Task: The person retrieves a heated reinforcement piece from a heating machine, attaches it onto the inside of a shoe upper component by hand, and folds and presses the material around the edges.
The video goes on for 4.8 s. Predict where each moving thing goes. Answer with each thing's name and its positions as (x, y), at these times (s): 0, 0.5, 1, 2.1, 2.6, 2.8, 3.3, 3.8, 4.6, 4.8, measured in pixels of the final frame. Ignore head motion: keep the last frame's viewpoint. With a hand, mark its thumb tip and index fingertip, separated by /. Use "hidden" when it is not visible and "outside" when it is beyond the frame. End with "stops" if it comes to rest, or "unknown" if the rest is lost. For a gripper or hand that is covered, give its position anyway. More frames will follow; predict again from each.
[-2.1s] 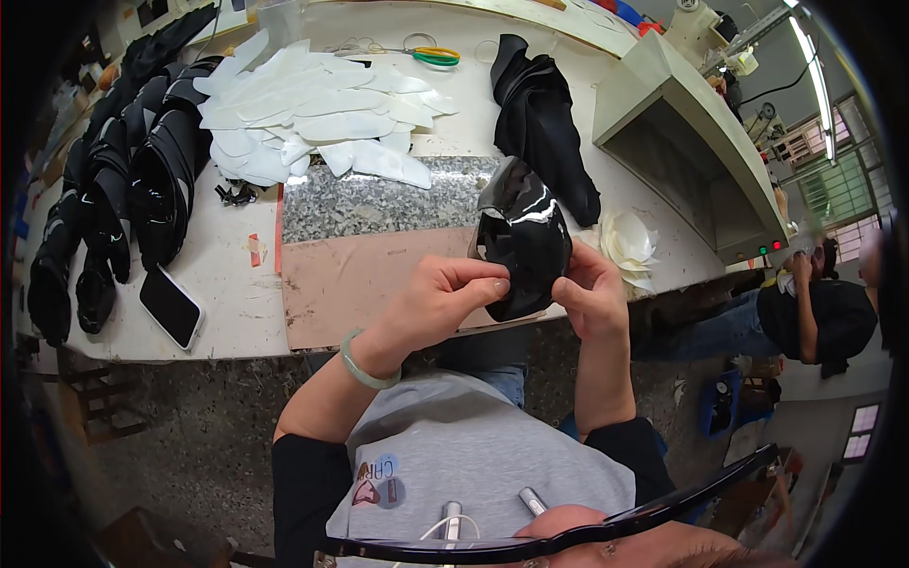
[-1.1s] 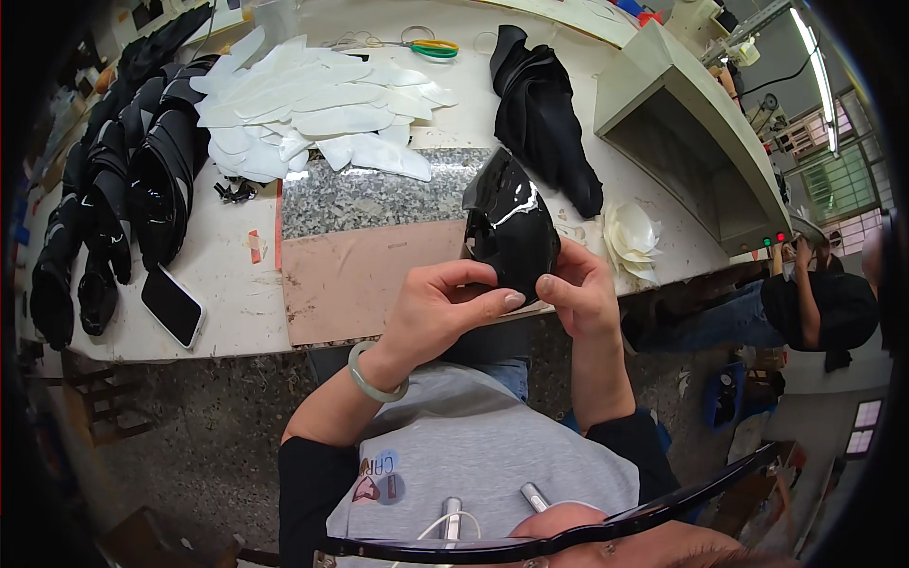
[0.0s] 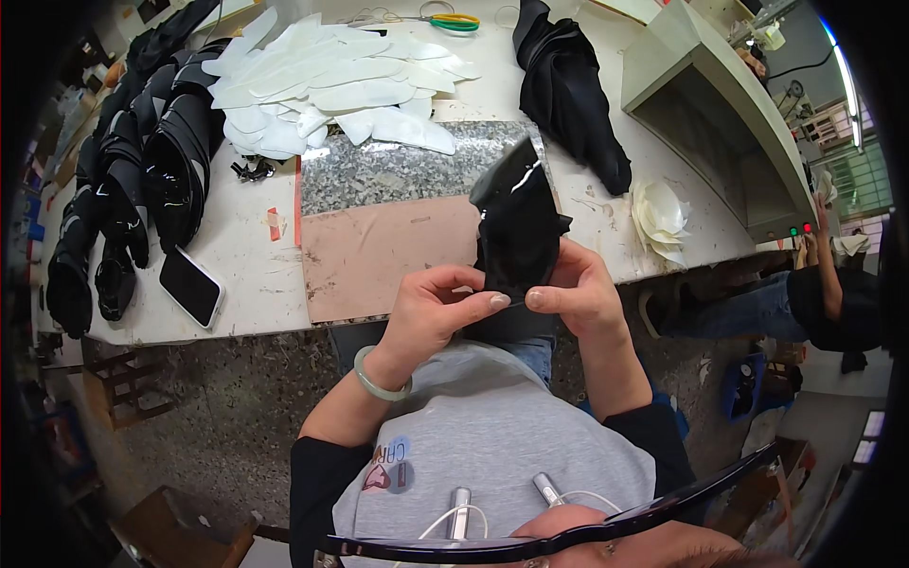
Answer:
glossy black shoe upper: (518, 224) (552, 241) (552, 232) (566, 226) (566, 212) (560, 211) (541, 216) (520, 203) (486, 176) (484, 214)
left hand: (496, 303)/(495, 294) (514, 263)/(529, 277) (524, 278)/(531, 289) (550, 254)/(561, 272) (551, 259)/(558, 277) (551, 286)/(542, 293) (525, 294)/(517, 289) (500, 268)/(501, 263) (467, 266)/(466, 253) (472, 290)/(464, 281)
right hand: (532, 304)/(522, 259) (567, 332)/(551, 269) (573, 316)/(561, 257) (589, 289)/(585, 253) (583, 285)/(584, 247) (572, 289)/(576, 248) (552, 300)/(549, 244) (532, 272)/(544, 198) (502, 272)/(524, 169) (496, 293)/(494, 231)

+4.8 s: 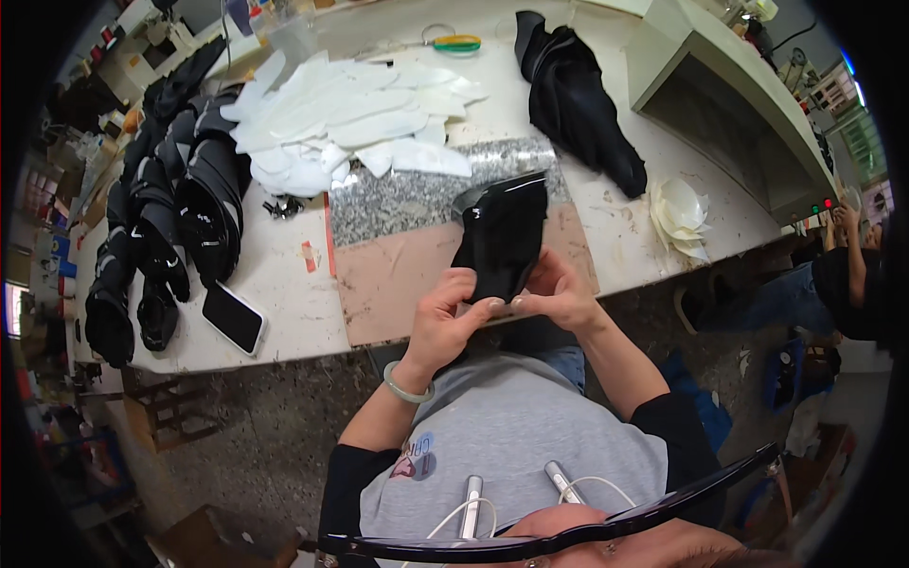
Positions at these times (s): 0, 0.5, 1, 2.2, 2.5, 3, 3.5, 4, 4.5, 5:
glossy black shoe upper: (501, 234) (505, 246) (494, 247) (453, 216) (436, 209) (447, 209) (437, 164) (442, 215) (446, 219) (452, 186)
left hand: (496, 306)/(488, 299) (505, 332)/(503, 322) (503, 328)/(496, 322) (452, 271)/(450, 245) (432, 245)/(428, 224) (428, 220)/(434, 200) (443, 243)/(444, 214) (422, 259)/(433, 233) (420, 258)/(441, 238) (444, 178)/(451, 159)
right hand: (519, 308)/(512, 249) (522, 291)/(519, 273) (509, 292)/(513, 265) (479, 244)/(469, 186) (465, 225)/(458, 171) (467, 190)/(453, 153) (480, 222)/(466, 150) (474, 221)/(451, 201) (469, 269)/(454, 212) (479, 175)/(463, 187)

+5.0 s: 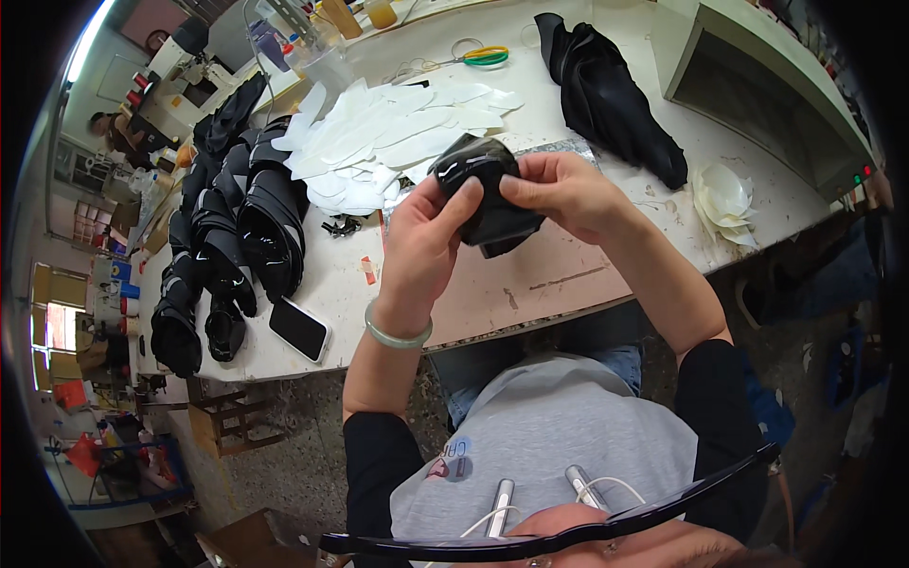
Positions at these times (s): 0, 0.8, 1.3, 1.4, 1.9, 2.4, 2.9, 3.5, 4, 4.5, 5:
glossy black shoe upper: (483, 193) (499, 166) (534, 257) (529, 247) (541, 271) (553, 286) (557, 323) (506, 282) (496, 283) (475, 305) (493, 287)
left hand: (473, 187)/(479, 168) (503, 187)/(502, 181) (535, 319)/(531, 319) (534, 317)/(532, 319) (539, 330)/(535, 331) (535, 366)/(535, 360) (536, 370)/(530, 367) (443, 297)/(461, 285) (441, 298)/(466, 293) (476, 253)/(477, 238) (493, 241)/(486, 234)
right hand: (505, 180)/(496, 193) (527, 170)/(525, 155) (554, 310)/(544, 300) (553, 315)/(544, 305) (567, 332)/(551, 308) (587, 283)/(564, 270) (570, 304)/(547, 286) (504, 208)/(474, 181) (529, 276)/(526, 261) (512, 288)/(508, 282) (539, 251)/(517, 244)

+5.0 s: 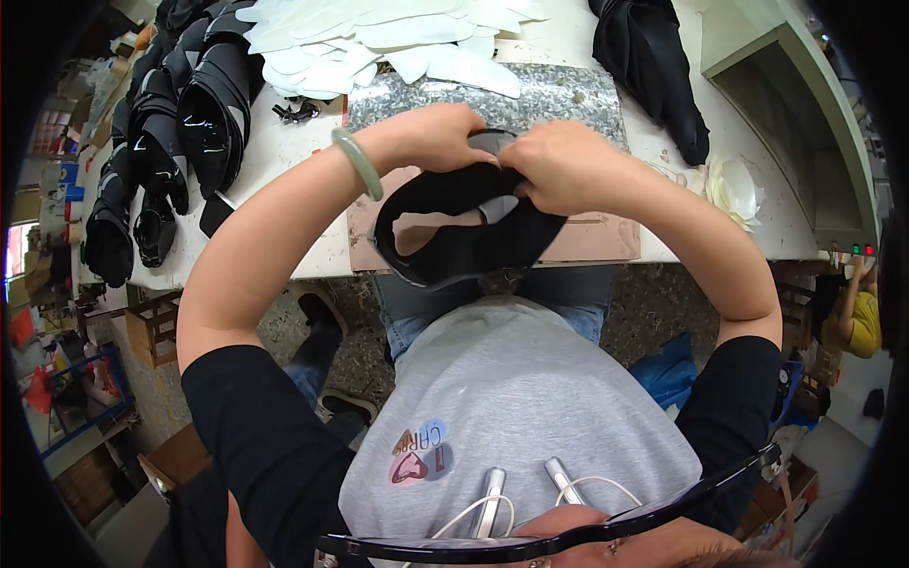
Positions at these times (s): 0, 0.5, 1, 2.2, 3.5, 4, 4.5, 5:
glossy black shoe upper: (469, 213) (492, 204) (497, 181) (543, 175) (513, 213) (510, 200) (504, 204) (498, 222)
left hand: (480, 158)/(471, 147) (523, 150)/(499, 148) (468, 133)/(476, 115) (464, 190)/(490, 159) (431, 201)/(442, 157) (420, 200)/(446, 188) (449, 198)/(457, 187) (450, 221)/(467, 202)
right hand: (536, 185)/(511, 169) (550, 226)/(533, 211) (542, 213)/(515, 223) (551, 177)/(561, 160) (487, 180)/(494, 161) (482, 188)/(482, 178) (477, 185)/(480, 170) (473, 193)/(477, 183)

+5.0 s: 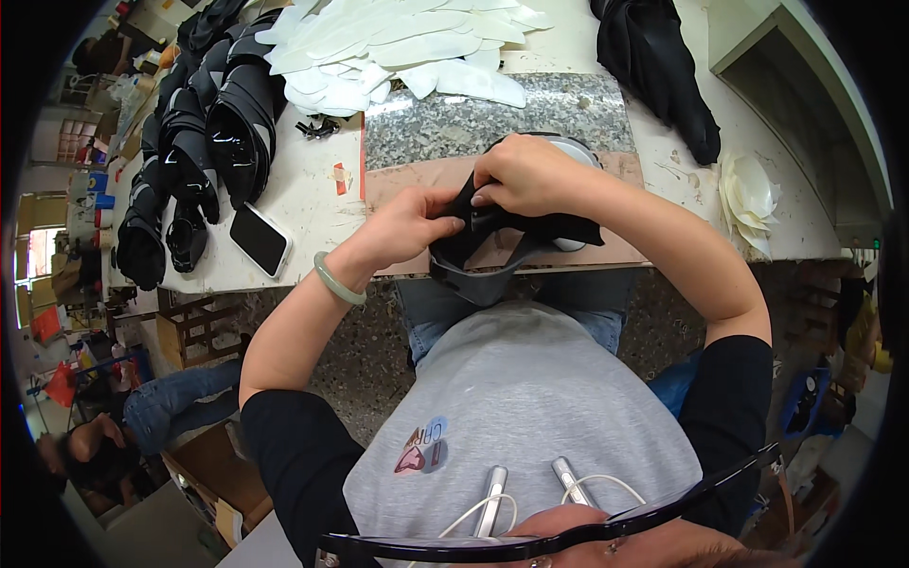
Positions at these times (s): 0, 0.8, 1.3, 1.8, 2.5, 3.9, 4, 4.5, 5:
glossy black shoe upper: (508, 227) (511, 268) (522, 271) (523, 246) (526, 243) (502, 147) (516, 136) (555, 180) (526, 167)
left hand: (462, 228)/(479, 209) (476, 282)/(492, 285) (484, 266)/(504, 284) (478, 268)/(503, 289) (481, 266)/(489, 239) (458, 120)/(443, 78) (482, 91)/(474, 52) (486, 251)/(485, 219) (461, 242)/(477, 221)
right hand: (483, 200)/(487, 191) (477, 239)/(478, 222) (484, 238)/(485, 213) (489, 208)/(501, 186) (535, 208)/(544, 179) (548, 195)/(545, 131) (539, 195)/(538, 140) (539, 202)/(528, 184) (503, 192)/(513, 172)

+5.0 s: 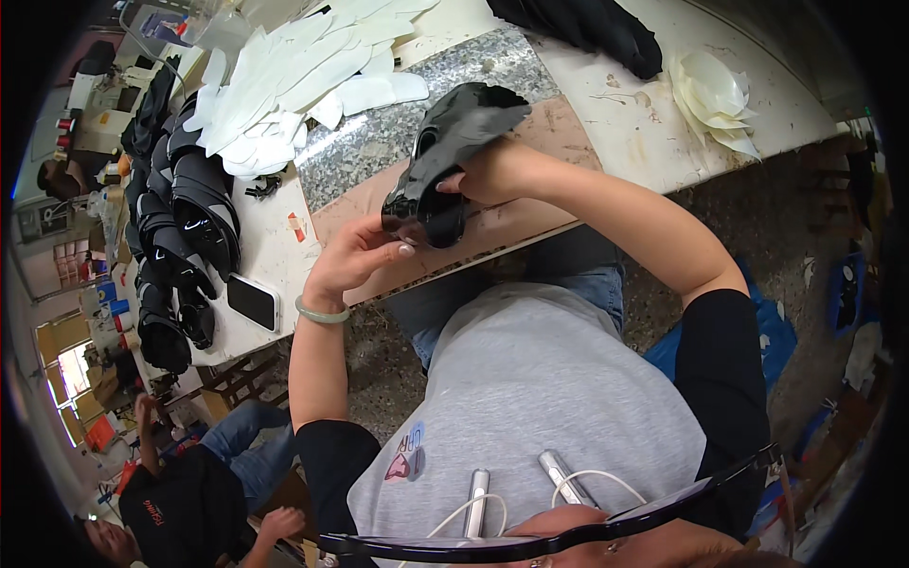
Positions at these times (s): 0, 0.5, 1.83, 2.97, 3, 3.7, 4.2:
glossy black shoe upper: (449, 156) (452, 162) (422, 150) (431, 150) (431, 150) (433, 152) (414, 137)
right hand: (435, 190)/(443, 165) (426, 202)/(423, 191) (413, 214)/(415, 208) (439, 191)/(433, 155) (439, 189)/(432, 153) (430, 194)/(429, 173) (433, 173)/(462, 148)

